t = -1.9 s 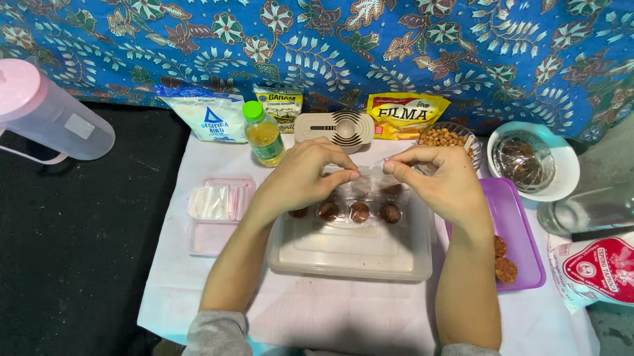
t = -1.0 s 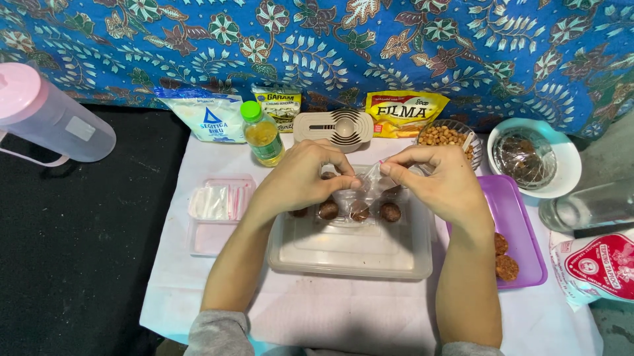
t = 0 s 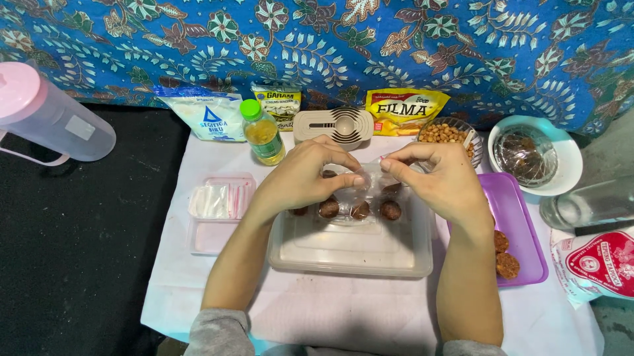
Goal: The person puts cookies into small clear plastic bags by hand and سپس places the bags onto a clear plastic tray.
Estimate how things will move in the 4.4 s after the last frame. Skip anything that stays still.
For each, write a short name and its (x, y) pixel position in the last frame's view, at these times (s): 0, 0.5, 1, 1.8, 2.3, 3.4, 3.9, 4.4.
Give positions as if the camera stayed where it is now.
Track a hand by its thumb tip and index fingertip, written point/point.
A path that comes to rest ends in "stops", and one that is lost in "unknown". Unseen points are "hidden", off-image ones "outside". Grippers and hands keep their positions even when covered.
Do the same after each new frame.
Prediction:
small clear plastic zip bag: (364, 186) (367, 183) (370, 181) (375, 177) (377, 176) (359, 161) (362, 156) (362, 149)
left hand: (359, 182)/(360, 175) (355, 184)/(352, 180) (351, 177)/(352, 175) (349, 175)/(349, 173) (352, 180)/(353, 176) (339, 171)/(342, 171) (344, 162)/(347, 160) (344, 156)/(342, 156)
right hand: (385, 166)/(381, 163) (388, 167)/(384, 163) (394, 164)/(390, 162) (403, 160)/(399, 157) (408, 155)/(405, 153) (380, 148)/(377, 147) (380, 142)/(381, 142) (383, 136)/(383, 135)

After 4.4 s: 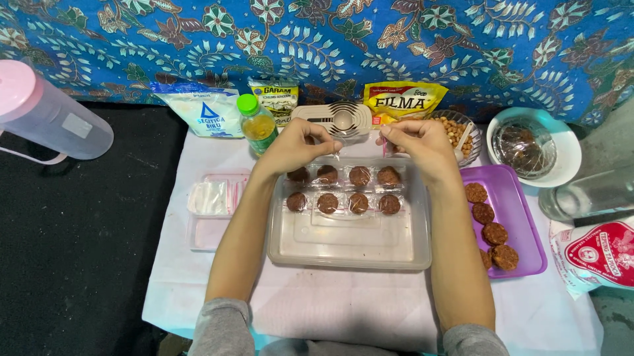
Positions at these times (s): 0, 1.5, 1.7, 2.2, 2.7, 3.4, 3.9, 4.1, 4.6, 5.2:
small clear plastic zip bag: (360, 141) (363, 141) (362, 139) (361, 136) (360, 133) (353, 165) (358, 167) (360, 171) (359, 172) (358, 177)
left hand: (341, 149)/(340, 149) (344, 156)/(345, 147) (343, 153)/(343, 144) (343, 145)/(345, 138) (342, 151)/(343, 128) (357, 147)/(364, 132) (352, 156)/(367, 139) (361, 158)/(369, 139) (351, 154)/(352, 149) (357, 161)/(359, 156)
right hand: (381, 128)/(381, 128) (385, 124)/(384, 125) (385, 124)/(384, 126) (385, 124)/(383, 126) (384, 125)/(383, 126) (361, 173)/(356, 152) (367, 157)/(363, 144) (369, 161)/(364, 141) (363, 166)/(367, 139) (362, 170)/(359, 139)

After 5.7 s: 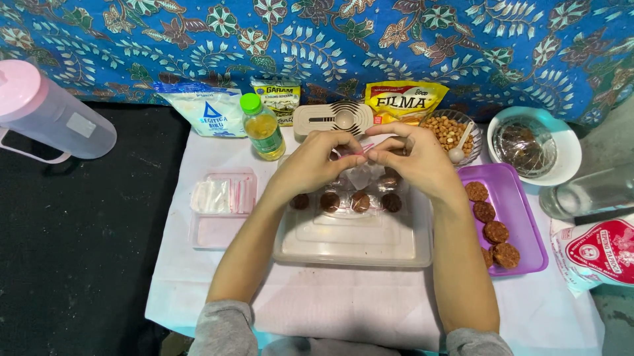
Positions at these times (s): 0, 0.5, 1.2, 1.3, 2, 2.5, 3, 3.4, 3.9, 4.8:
small clear plastic zip bag: (361, 170) (361, 172) (359, 168) (360, 167) (356, 155) (354, 155) (354, 153) (353, 150) (360, 150) (354, 167)
left hand: (363, 160)/(364, 156) (356, 157)/(357, 152) (350, 152)/(349, 148) (349, 152)/(348, 148) (340, 145)/(340, 140) (338, 141)/(338, 134) (338, 141)/(339, 136) (341, 136)/(341, 129) (350, 143)/(351, 136) (348, 152)/(355, 147)
right hand: (367, 159)/(364, 130) (368, 164)/(366, 140) (369, 169)/(367, 143) (370, 169)/(368, 146) (371, 165)/(368, 139) (371, 160)/(369, 139) (373, 169)/(369, 144) (377, 145)/(372, 120) (378, 158)/(373, 123) (370, 175)/(359, 140)

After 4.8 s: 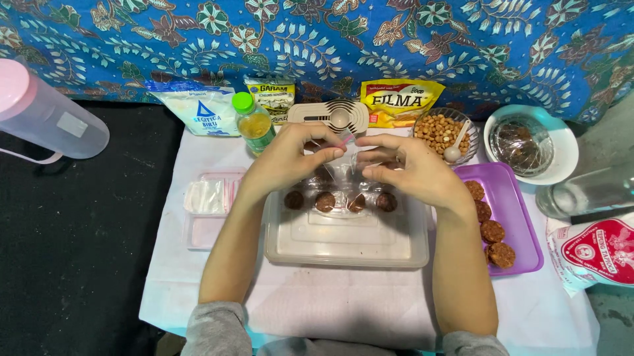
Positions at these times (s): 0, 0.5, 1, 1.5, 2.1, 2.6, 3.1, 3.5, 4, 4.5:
small clear plastic zip bag: (347, 168) (349, 175) (352, 187) (346, 176) (341, 157) (339, 150) (338, 158) (344, 159) (347, 164) (351, 175)
left hand: (340, 153)/(347, 147) (345, 164)/(347, 161) (347, 169)/(347, 166) (340, 160)/(340, 158) (328, 141)/(330, 138) (326, 133)/(328, 130) (330, 139)/(333, 135) (336, 139)/(338, 138) (340, 152)/(344, 151) (343, 171)/(342, 166)
right hand: (363, 176)/(352, 140) (357, 175)/(351, 146) (353, 170)/(349, 143) (354, 176)/(349, 142) (355, 174)/(347, 142) (353, 170)/(353, 128) (348, 183)/(347, 133) (348, 177)/(348, 124) (347, 155)/(342, 125) (359, 173)/(343, 148)

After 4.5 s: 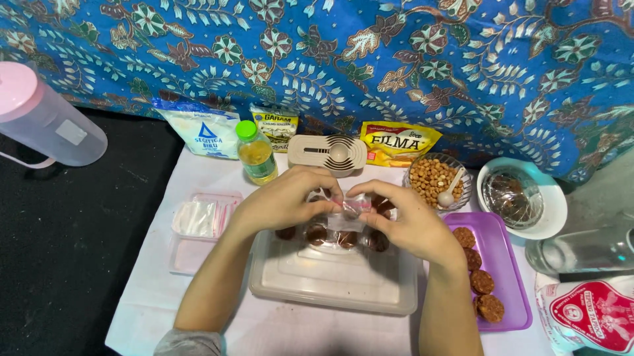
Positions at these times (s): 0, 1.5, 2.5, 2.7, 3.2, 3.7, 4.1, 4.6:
small clear plastic zip bag: (348, 216) (349, 206) (350, 222) (346, 224) (339, 219) (351, 216) (352, 210) (357, 207)
left hand: (339, 211)/(339, 205) (346, 199)/(346, 202) (348, 211)/(347, 212) (339, 205)/(340, 206) (343, 207)/(346, 208) (345, 211)/(345, 206) (341, 217)/(347, 199) (345, 220)/(347, 197)
right hand: (356, 215)/(342, 188) (359, 201)/(351, 198) (359, 207)/(354, 203) (357, 205)/(352, 200) (348, 210)/(347, 199) (369, 190)/(365, 189) (370, 188)/(367, 190) (375, 184)/(374, 192)

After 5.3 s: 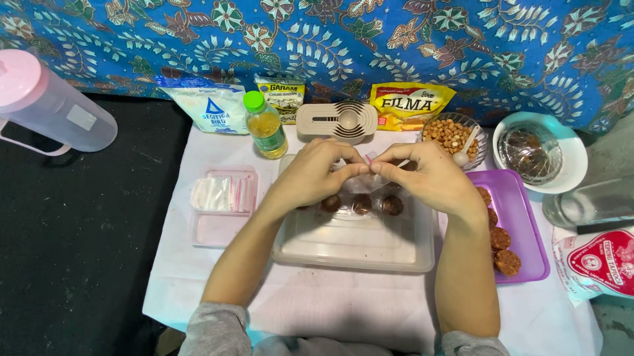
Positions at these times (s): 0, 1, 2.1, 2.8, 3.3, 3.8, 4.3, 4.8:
small clear plastic zip bag: (366, 177) (383, 169) (372, 138) (370, 133) (361, 126) (348, 172) stops
left hand: (365, 171)/(364, 173) (368, 173)/(368, 159) (361, 159)/(360, 130) (362, 149)/(349, 97) (345, 127)/(332, 100) (354, 200)/(359, 176) (353, 189)/(353, 170) (350, 187)/(348, 164)
right hand: (374, 169)/(370, 172) (402, 142)/(401, 150) (386, 160)/(387, 139) (389, 145)/(390, 138) (382, 139)/(383, 132) (371, 175)/(368, 170) (366, 180)/(363, 173) (367, 181)/(364, 177)

